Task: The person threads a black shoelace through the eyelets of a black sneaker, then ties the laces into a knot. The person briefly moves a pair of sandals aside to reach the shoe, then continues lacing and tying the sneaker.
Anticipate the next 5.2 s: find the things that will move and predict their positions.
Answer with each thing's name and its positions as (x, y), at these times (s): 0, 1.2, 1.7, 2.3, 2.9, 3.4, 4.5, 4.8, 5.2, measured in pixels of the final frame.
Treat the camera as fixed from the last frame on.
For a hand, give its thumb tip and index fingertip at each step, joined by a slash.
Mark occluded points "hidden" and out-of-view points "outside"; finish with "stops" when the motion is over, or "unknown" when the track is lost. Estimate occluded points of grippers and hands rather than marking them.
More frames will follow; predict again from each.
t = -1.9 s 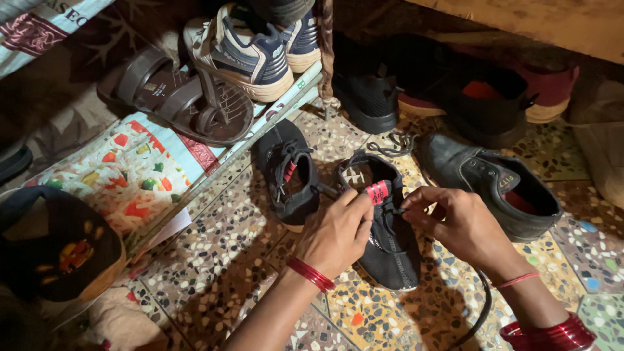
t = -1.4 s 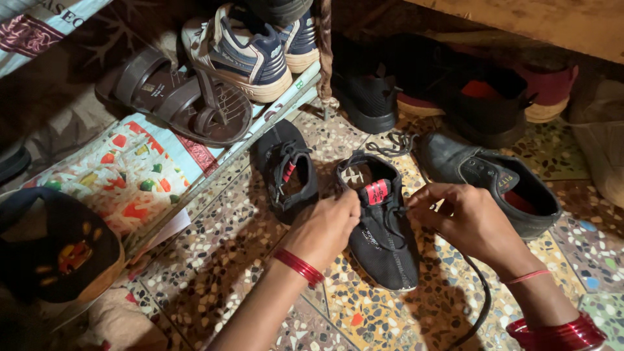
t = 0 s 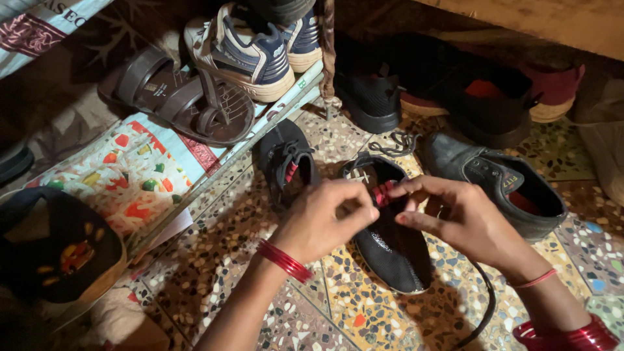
black shoelace: (388, 208) (398, 223) (376, 232) (391, 216) (395, 217) (395, 212) (400, 222) stops
left hand: (376, 213)/(362, 220) (395, 226)/(387, 232) (350, 173)/(342, 186) (361, 184)/(365, 176) (389, 219)/(387, 216) (376, 208)/(373, 205) (391, 213)/(388, 209) (387, 207)/(384, 206) (393, 213)/(387, 211)
right hand: (402, 222)/(392, 198) (402, 235)/(385, 205) (394, 271)/(379, 276) (420, 207)/(410, 211) (405, 213)/(399, 202) (410, 208)/(404, 212) (407, 206)/(400, 209) (406, 211)/(403, 206) (410, 206)/(406, 203)

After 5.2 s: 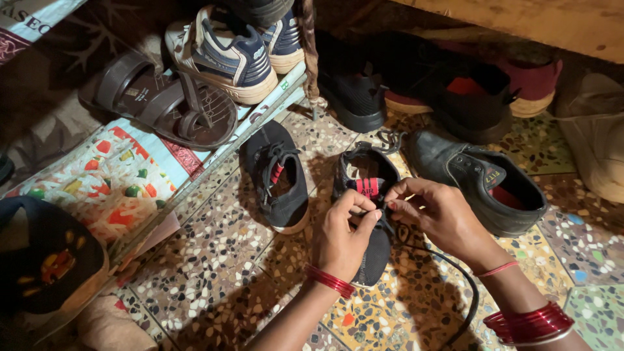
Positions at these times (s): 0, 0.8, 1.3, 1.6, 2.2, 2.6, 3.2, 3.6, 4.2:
right hand: (394, 204)/(390, 201) (391, 205)/(388, 198) (390, 206)/(388, 200) (386, 213)/(387, 201) stops

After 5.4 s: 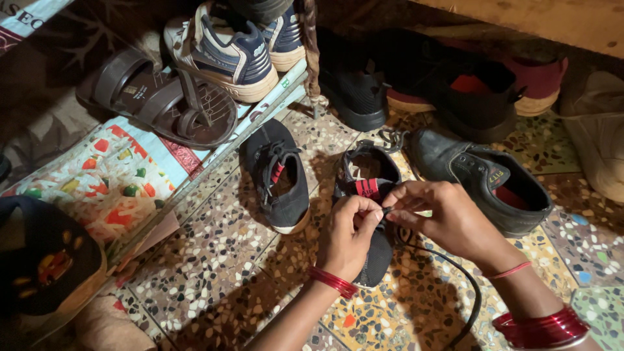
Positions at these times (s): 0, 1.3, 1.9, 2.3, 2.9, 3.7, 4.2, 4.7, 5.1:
black shoelace: (385, 216) (392, 216) (400, 203) (393, 212) (392, 214) (397, 202) (394, 207) (397, 212) (392, 214)
left hand: (378, 212)/(375, 213) (373, 208)/(371, 209) (362, 209)/(370, 211) (363, 210)/(370, 213) (366, 209)/(369, 213) (363, 217)/(364, 210) (370, 224)/(359, 206) stops
right hand: (391, 218)/(389, 205) (407, 207)/(403, 209) (452, 155)/(449, 159) (488, 142)/(489, 143) (408, 211)/(408, 194) (467, 149)/(462, 155) (450, 164)/(446, 162) (416, 185)/(415, 168) (394, 230)/(408, 218)

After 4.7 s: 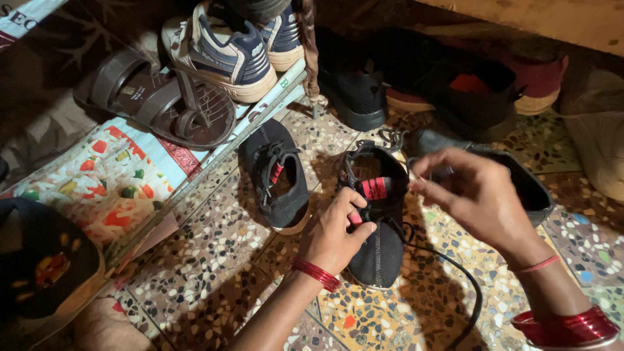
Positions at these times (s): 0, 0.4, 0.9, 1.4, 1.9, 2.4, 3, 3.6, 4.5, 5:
black sneaker with red tongue label: (375, 216) (375, 216) (376, 217) (377, 217) (377, 217) (365, 221) (356, 218) (356, 218) (356, 218) (357, 224)
black shoelace: (396, 212) (391, 214) (393, 213) (393, 215) (402, 208) (398, 183) (425, 214) (421, 256) (378, 210) (375, 223)
left hand: (372, 227)/(359, 206) (370, 223)/(360, 204) (362, 221)/(366, 204) (376, 219)/(376, 204) (386, 221)/(381, 206) (367, 192)/(362, 200) (403, 231)/(390, 240) (370, 196)/(380, 199) (345, 183)/(349, 181) (344, 213)/(339, 197)
right hand: (415, 185)/(414, 168) (394, 229)/(407, 217) (403, 219)/(406, 212) (395, 218)/(400, 213) (405, 205)/(404, 206) (430, 183)/(435, 196) (473, 139)/(462, 128) (472, 148)/(463, 127) (399, 220)/(379, 194) (379, 211)/(367, 205)

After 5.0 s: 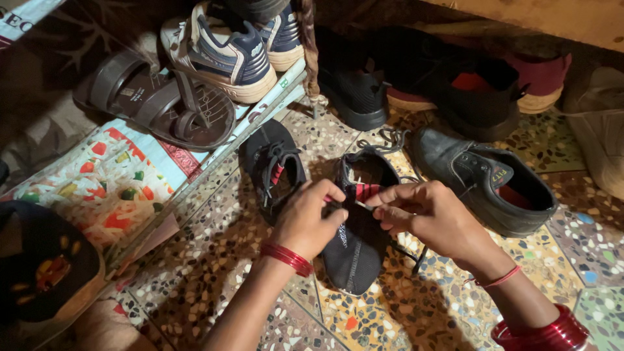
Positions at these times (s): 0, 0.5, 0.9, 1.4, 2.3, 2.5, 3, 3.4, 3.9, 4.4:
black sneaker with red tongue label: (360, 224) (384, 224) (386, 223) (382, 223) (375, 223) (374, 223) (370, 222) (376, 223) stops
black shoelace: (378, 222) (410, 222) (394, 214) (383, 213) (374, 213) stops
left hand: (347, 212)/(342, 197) (365, 223)/(361, 205) (367, 220)/(372, 200) (367, 214)/(366, 206) (365, 219)/(363, 206) (365, 219)/(363, 206) (363, 217)/(361, 205) (362, 217)/(359, 208) stops
right hand: (382, 210)/(370, 205) (408, 200)/(400, 200) (393, 209)/(398, 209) (392, 218)/(396, 213) (384, 222)/(394, 216) (385, 221)/(395, 212) (374, 223)/(385, 213) (378, 226)/(380, 214) (378, 224)/(383, 215) (378, 224)/(378, 213)

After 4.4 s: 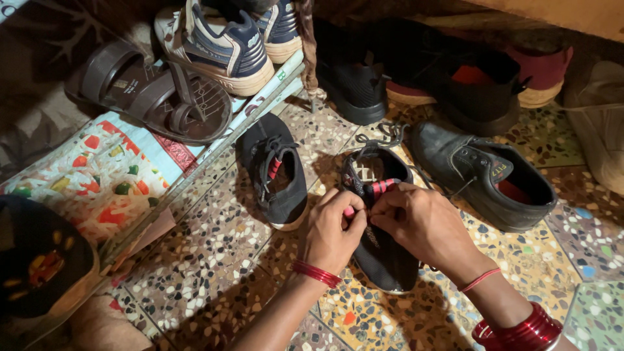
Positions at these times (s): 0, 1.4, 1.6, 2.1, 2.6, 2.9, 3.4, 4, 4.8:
black shoelace: (370, 212) (369, 210) (370, 210) (368, 209) (369, 209) (367, 209) (369, 207) (367, 205) (364, 200)
left hand: (362, 212)/(359, 210) (361, 216)/(360, 209) (361, 215)/(360, 209) (363, 213)/(359, 198) (362, 211)/(359, 205) (361, 212)/(360, 207) (362, 208)/(360, 201) (361, 201)/(358, 199) (322, 167)/(326, 172)
right hand: (377, 221)/(377, 210) (375, 220)/(379, 213) (376, 220)/(379, 213) (374, 216)/(380, 209) (376, 215)/(382, 207) (374, 213)/(381, 202) (376, 213)/(382, 205) (374, 214)/(379, 206) (405, 193)/(399, 171)

